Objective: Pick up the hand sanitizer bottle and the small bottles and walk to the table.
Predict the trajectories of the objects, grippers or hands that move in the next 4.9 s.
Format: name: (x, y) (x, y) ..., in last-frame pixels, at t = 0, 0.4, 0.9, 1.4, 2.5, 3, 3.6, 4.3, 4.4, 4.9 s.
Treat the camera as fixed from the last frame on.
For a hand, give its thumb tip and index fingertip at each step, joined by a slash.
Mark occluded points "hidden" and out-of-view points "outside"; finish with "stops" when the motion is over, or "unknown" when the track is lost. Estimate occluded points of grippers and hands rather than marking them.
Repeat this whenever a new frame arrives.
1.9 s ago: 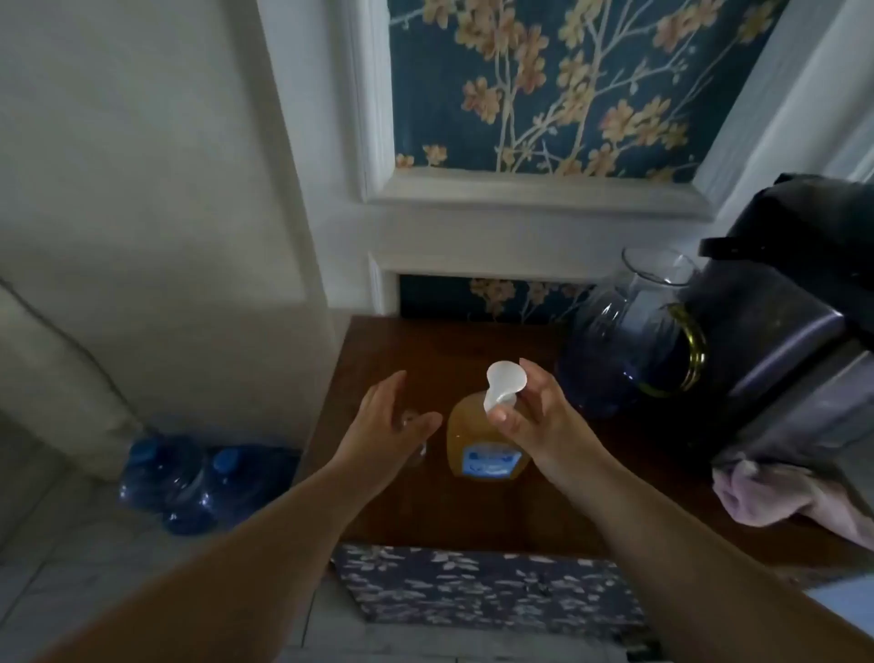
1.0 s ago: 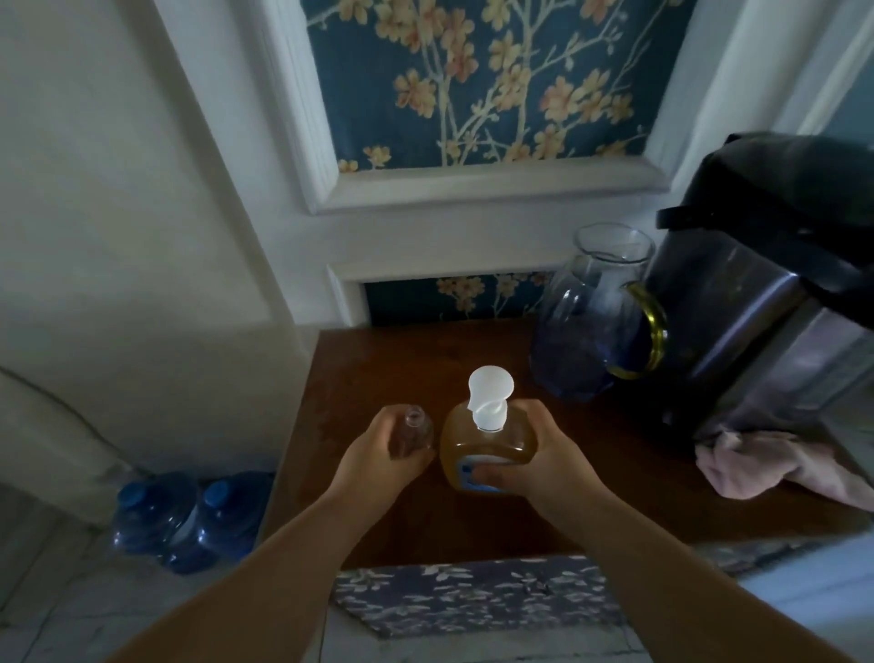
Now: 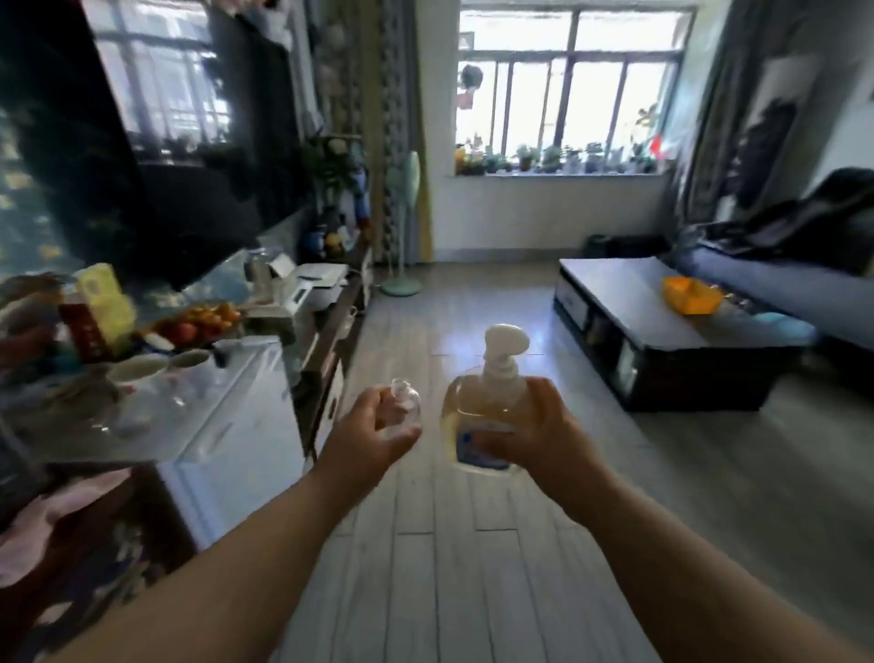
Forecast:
hand sanitizer pump bottle with blue label: (486, 413) (831, 387) outside outside outside outside outside (848, 193) (833, 195) (776, 190)
small clear plastic bottle: (399, 410) (709, 369) (869, 355) outside outside outside outside (827, 201) (815, 201) (767, 193)
left hand: (420, 427)/(406, 396) (738, 391)/(724, 364) outside outside outside outside outside (831, 204)/(821, 201) (817, 204)/(808, 201) (768, 195)/(757, 193)
right hand: (470, 444)/(496, 397) (810, 418)/(844, 399) outside outside outside outside outside (850, 197)/(846, 190) (834, 199)/(831, 191) (777, 193)/(771, 187)

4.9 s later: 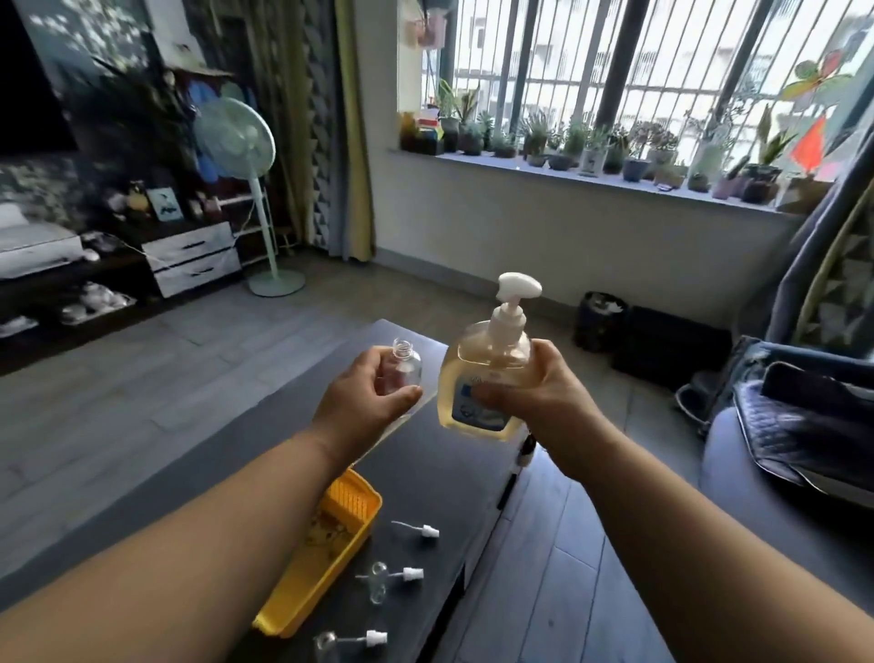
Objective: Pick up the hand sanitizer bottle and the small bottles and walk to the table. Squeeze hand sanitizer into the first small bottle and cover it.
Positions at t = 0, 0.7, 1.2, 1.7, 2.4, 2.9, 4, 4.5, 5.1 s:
hand sanitizer pump bottle with blue label: (488, 373) (406, 294) (418, 351) (426, 424) (432, 452) (470, 497) (476, 504) (464, 497) (461, 497)
small clear plastic bottle: (400, 373) (354, 305) (385, 365) (400, 443) (408, 463) (443, 508) (454, 498) (449, 497) (449, 491)
left hand: (420, 385)/(402, 351) (376, 305)/(355, 293) (404, 368)/(385, 361) (417, 442)/(399, 435) (430, 466)/(408, 453) (462, 507)/(440, 496) (465, 499)/(454, 490) (461, 499)/(449, 488) (458, 496)/(452, 481)
right hand: (471, 394)/(501, 350) (401, 307)/(406, 281) (418, 366)/(420, 342) (428, 437)/(424, 415) (434, 466)/(430, 441) (472, 511)/(465, 479) (453, 471)/(445, 472) (449, 450)/(442, 462) (438, 463)/(424, 454)

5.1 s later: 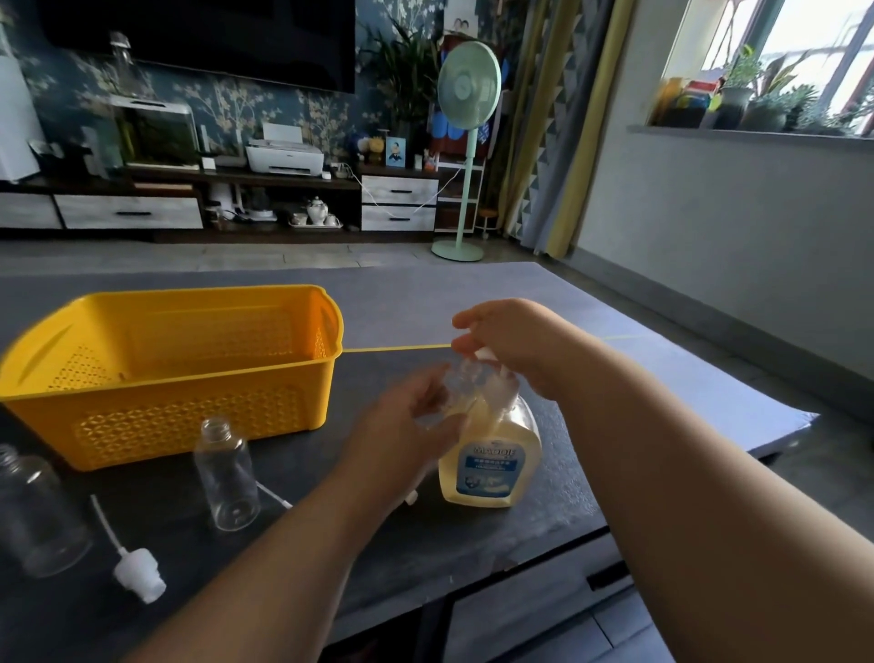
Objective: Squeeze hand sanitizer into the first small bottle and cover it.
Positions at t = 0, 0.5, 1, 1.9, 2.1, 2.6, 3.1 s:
left hand: (470, 413)/(473, 376) (474, 399)/(453, 359) (470, 405)/(457, 364) (470, 394)/(458, 347) (473, 392)/(462, 345) (470, 397)/(461, 353) (467, 400)/(460, 354)
right hand: (466, 340)/(454, 323) (474, 334)/(466, 313) (482, 342)/(469, 328) (479, 329)/(473, 314) (486, 326)/(470, 320) (485, 331)/(469, 320) (484, 335)/(467, 330)

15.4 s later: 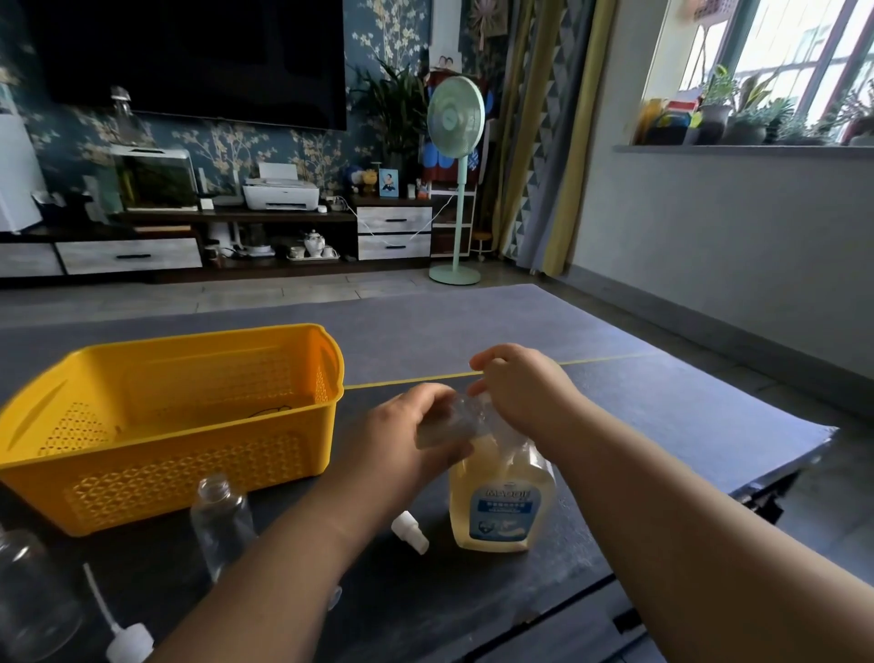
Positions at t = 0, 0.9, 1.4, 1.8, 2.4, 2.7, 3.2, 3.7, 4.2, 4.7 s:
right hand: (492, 366)/(473, 362) (489, 359)/(470, 349) (500, 390)/(479, 387) (491, 358)/(471, 350) (492, 355)/(474, 351) (497, 360)/(480, 364) (491, 359)/(476, 355) (495, 370)/(476, 370) (495, 363)/(478, 362) (493, 361)/(478, 359)

